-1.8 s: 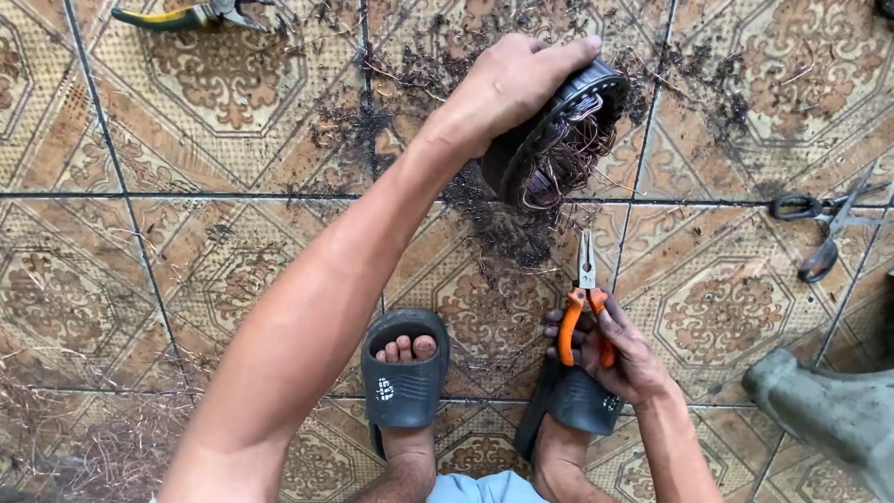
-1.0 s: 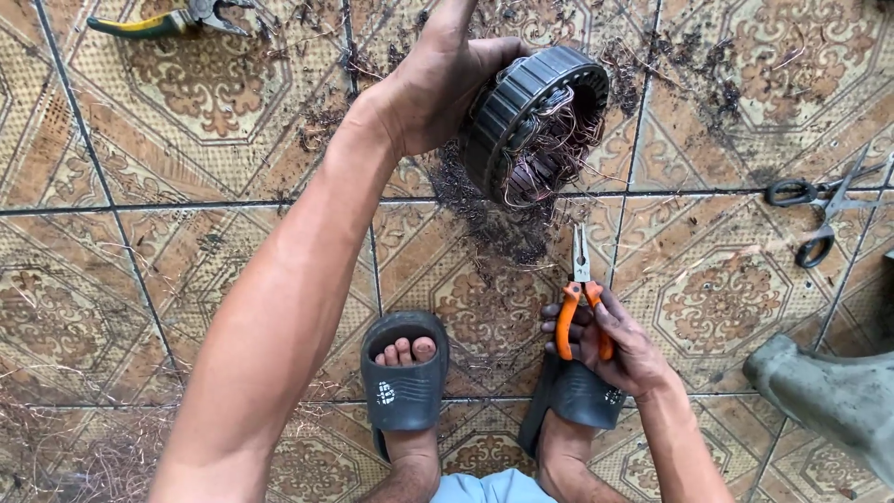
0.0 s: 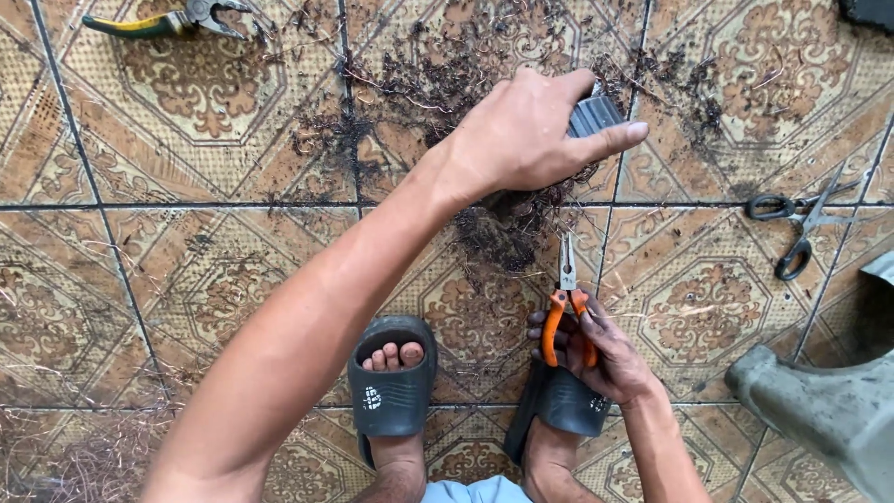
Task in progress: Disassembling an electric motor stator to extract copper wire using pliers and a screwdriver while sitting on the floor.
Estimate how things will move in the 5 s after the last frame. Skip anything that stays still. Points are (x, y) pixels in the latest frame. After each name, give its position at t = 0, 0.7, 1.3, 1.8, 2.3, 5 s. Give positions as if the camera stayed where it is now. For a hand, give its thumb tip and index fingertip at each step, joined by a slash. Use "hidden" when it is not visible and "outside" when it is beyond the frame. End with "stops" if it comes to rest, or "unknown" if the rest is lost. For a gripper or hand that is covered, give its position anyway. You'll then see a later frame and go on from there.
dark ribbed motor stator with copper windings: (566, 144) (541, 172) (527, 175) (506, 214) (500, 207) (608, 186)
orange-handled needle-nose pliers: (568, 296) (571, 294) (569, 292) (571, 294) (574, 294) (676, 225)
left hand: (638, 128)/(574, 123) (558, 191)/(530, 160) (515, 195)/(508, 159) (475, 254)/(500, 239) (498, 279)/(507, 127) (599, 232)/(658, 179)

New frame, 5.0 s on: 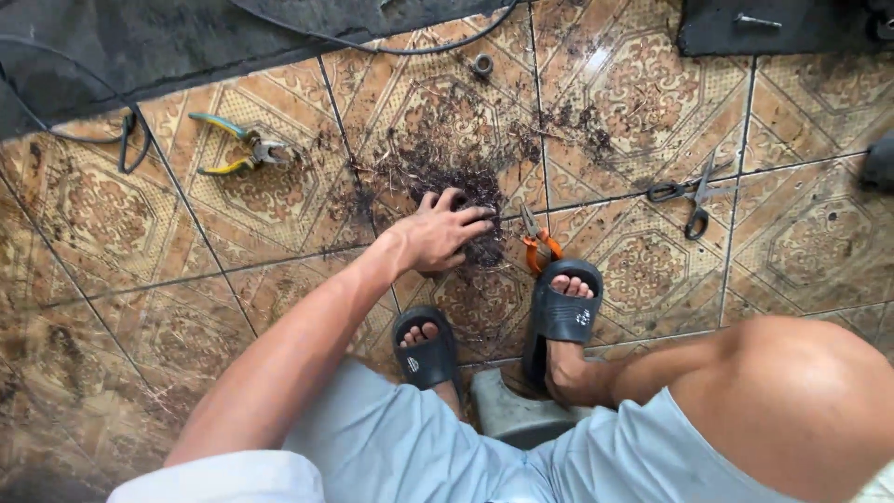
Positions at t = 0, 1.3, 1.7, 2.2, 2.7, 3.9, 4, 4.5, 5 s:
dark ribbed motor stator with copper windings: (458, 231) (458, 276) (448, 355) (448, 355) (461, 312) (467, 215) (466, 221) (442, 241) (432, 257)
orange-handled needle-nose pliers: (536, 240) (536, 240) (536, 240) (536, 240) (548, 251) (493, 314) (489, 314) stops
left hand: (459, 255)/(487, 223) (464, 292)/(442, 245) (411, 404)/(381, 359) (418, 349)/(401, 308) (458, 291)/(456, 267) (474, 174)/(461, 192) (464, 179)/(460, 198) (477, 219)/(453, 200) (422, 232)/(414, 206)

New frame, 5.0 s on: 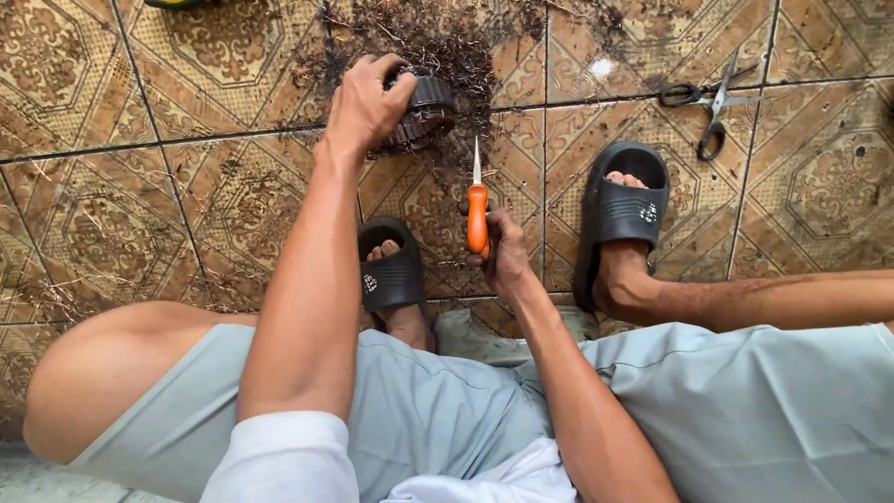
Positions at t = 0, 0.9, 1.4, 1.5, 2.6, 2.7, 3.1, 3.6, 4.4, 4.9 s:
orange-handled needle-nose pliers: (478, 194) (452, 180) (448, 172) (448, 171) (451, 166) (455, 161) (452, 163) (439, 170) stops
left hand: (405, 79)/(399, 57) (424, 81)/(398, 60) (428, 80)/(402, 61) stops
right hand: (489, 215)/(467, 205) (458, 180)/(459, 196) (448, 181)/(470, 176) (438, 185)/(472, 173) (450, 177)/(459, 184) (455, 178)/(465, 179) (467, 194)/(469, 149) (446, 171)/(440, 172) (443, 184)/(447, 167) (444, 178)/(450, 173)

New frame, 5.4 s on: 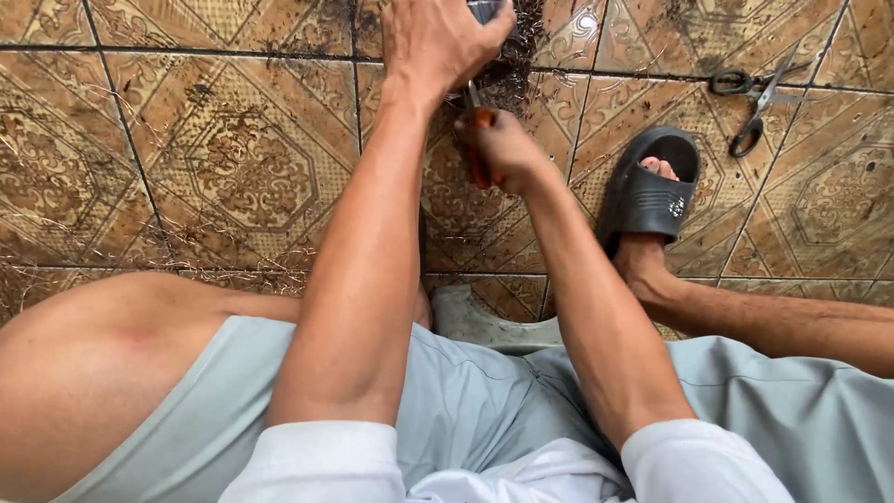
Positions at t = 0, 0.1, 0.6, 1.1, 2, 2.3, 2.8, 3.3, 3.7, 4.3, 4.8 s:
dark ribbed motor stator with copper windings: (485, 24) (487, 13) (494, 25) (488, 17) (496, 23) (504, 26) (501, 29) (501, 23) (509, 19) (505, 16) (509, 7)
orange-handled needle-nose pliers: (478, 119) (486, 110) (486, 108) (483, 114) (490, 118) (507, 107) (496, 118) (488, 106) (485, 106) (483, 100) (498, 93)
left hand: outside/(470, 4) outside outside outside outside/(480, 8) outside (524, 4)/outside (525, 2)/(489, 3) outside outside outside/(491, 1)
right hand: (470, 121)/(476, 117) (481, 112)/(473, 115) (494, 131)/(513, 100) (468, 129)/(467, 125) (489, 117)/(479, 132) (505, 122)/(512, 124) (494, 125)/(490, 137) (497, 102)/(482, 118) (473, 136)/(491, 104) (473, 174)/(521, 95) (494, 146)/(529, 100)

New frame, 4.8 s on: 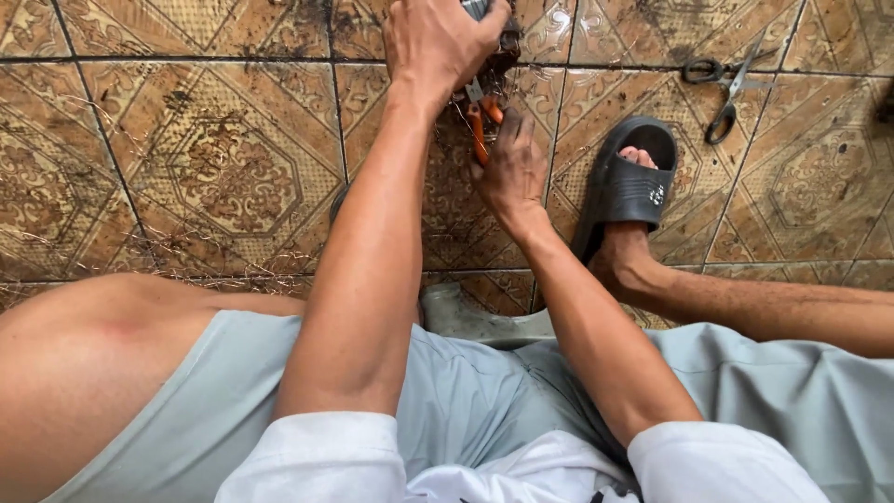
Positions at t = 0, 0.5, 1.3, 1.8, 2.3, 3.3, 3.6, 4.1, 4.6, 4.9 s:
dark ribbed motor stator with copper windings: (486, 25) (481, 35) (475, 49) (478, 48) (475, 56) (473, 37) (477, 42) (474, 38) (482, 42) (487, 44)
orange-handled needle-nose pliers: (481, 106) (482, 114) (483, 182) (496, 182) (404, 166) (485, 136) (476, 124) (485, 147) (486, 151) (483, 141)
left hand: outside/(469, 21) (494, 2)/(458, 30) (497, 17)/outside (495, 20)/(463, 4) (494, 17)/(457, 30) (467, 18)/(432, 22) (477, 22)/(433, 32) (470, 12)/(435, 30) (505, 8)/outside (507, 22)/(475, 5)
right hand: (479, 156)/(510, 112) (502, 143)/(475, 114) (489, 221)/(488, 208) (507, 208)/(494, 201) (428, 185)/(424, 172) (488, 158)/(477, 144) (492, 162)/(479, 137) (478, 173)/(469, 155) (496, 165)/(482, 160) (497, 153)/(482, 155)

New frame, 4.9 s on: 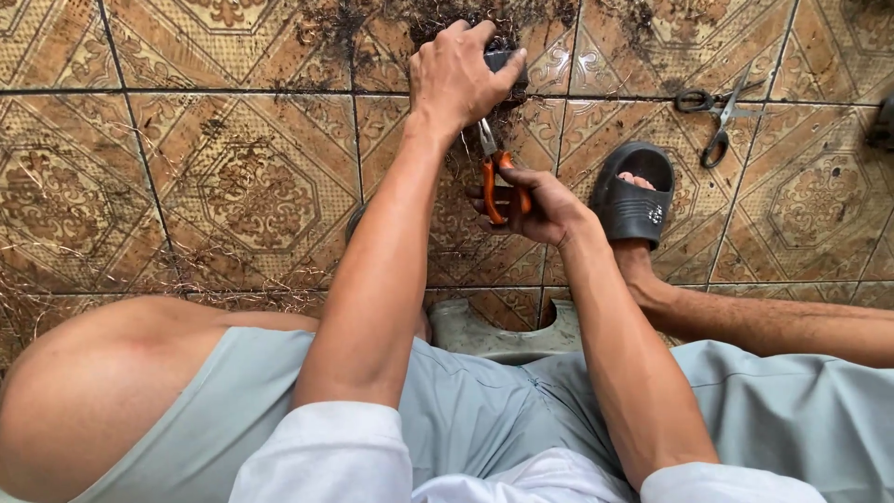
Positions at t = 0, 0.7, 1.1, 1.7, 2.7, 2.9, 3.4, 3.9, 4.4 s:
orange-handled needle-nose pliers: (494, 159) (495, 115) (495, 118) (494, 118) (488, 181) (516, 187) (501, 156) (496, 163) (487, 164)
left hand: (518, 50)/(488, 34) (507, 46)/(477, 26) (505, 44)/(478, 33) (504, 44)/(475, 37) (511, 35)/(489, 31) (507, 38)/(484, 31) (505, 44)/(482, 22) (505, 45)/(476, 54) (506, 47)/(476, 39)
right hand: (508, 171)/(493, 172) (508, 120)/(488, 135) (509, 122)/(489, 138) (509, 123)/(487, 140) (483, 200)/(478, 184) (523, 202)/(511, 184) (500, 176)/(492, 160) (497, 171)/(490, 165) (494, 169)/(515, 161)

